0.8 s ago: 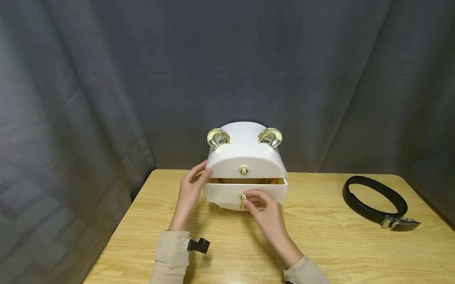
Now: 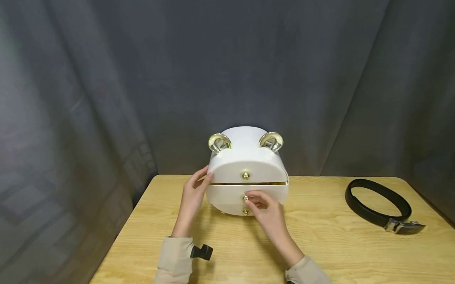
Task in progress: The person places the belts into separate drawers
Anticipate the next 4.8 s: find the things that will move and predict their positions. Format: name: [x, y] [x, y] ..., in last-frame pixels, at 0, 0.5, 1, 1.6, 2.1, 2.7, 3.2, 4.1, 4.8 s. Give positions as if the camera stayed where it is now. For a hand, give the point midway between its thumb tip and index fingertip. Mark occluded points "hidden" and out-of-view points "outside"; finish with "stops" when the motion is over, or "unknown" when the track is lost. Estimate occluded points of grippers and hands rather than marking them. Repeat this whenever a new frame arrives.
right hand: [246, 200] [247, 198] [247, 197] [247, 197] [247, 197] [247, 196] [251, 197] [250, 211] [248, 213]

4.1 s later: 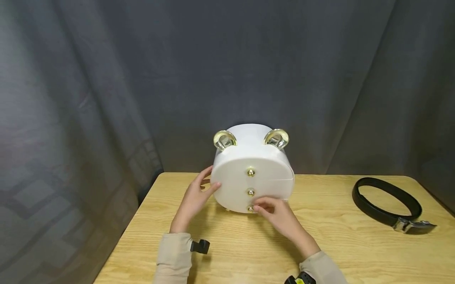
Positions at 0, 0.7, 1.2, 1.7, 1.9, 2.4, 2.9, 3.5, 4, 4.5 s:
right hand: [255, 209] [253, 211] [252, 210] [250, 212] [251, 212] [250, 213] [251, 212] [251, 213] [251, 216] [251, 218]

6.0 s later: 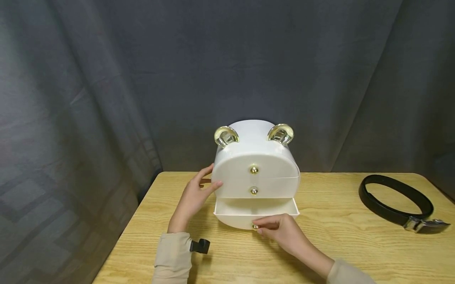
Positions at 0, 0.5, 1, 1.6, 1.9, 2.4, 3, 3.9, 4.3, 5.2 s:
white curved bottom drawer with gold knob: [256, 215] [256, 217] [257, 219] [257, 220] [257, 222] stops
right hand: [258, 231] [258, 234] [258, 237] [258, 240] [258, 242] [258, 245] [258, 247] [258, 249] [260, 250] [285, 247]

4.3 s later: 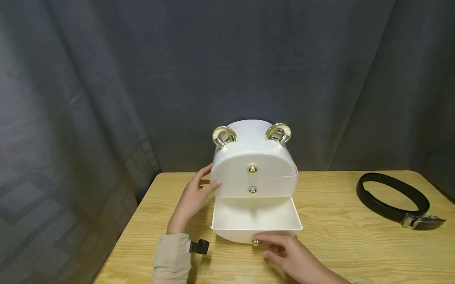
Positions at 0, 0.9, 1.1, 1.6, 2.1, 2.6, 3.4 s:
right hand: [259, 249] [284, 246] [290, 244] [307, 240] [323, 237] [346, 237] [377, 228]

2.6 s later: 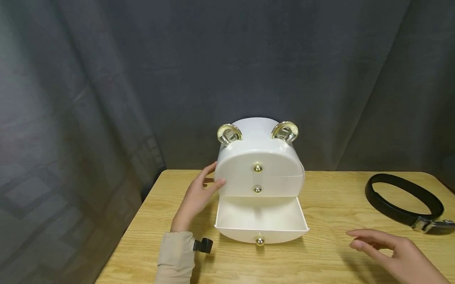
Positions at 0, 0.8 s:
right hand: [354, 240] [386, 232]

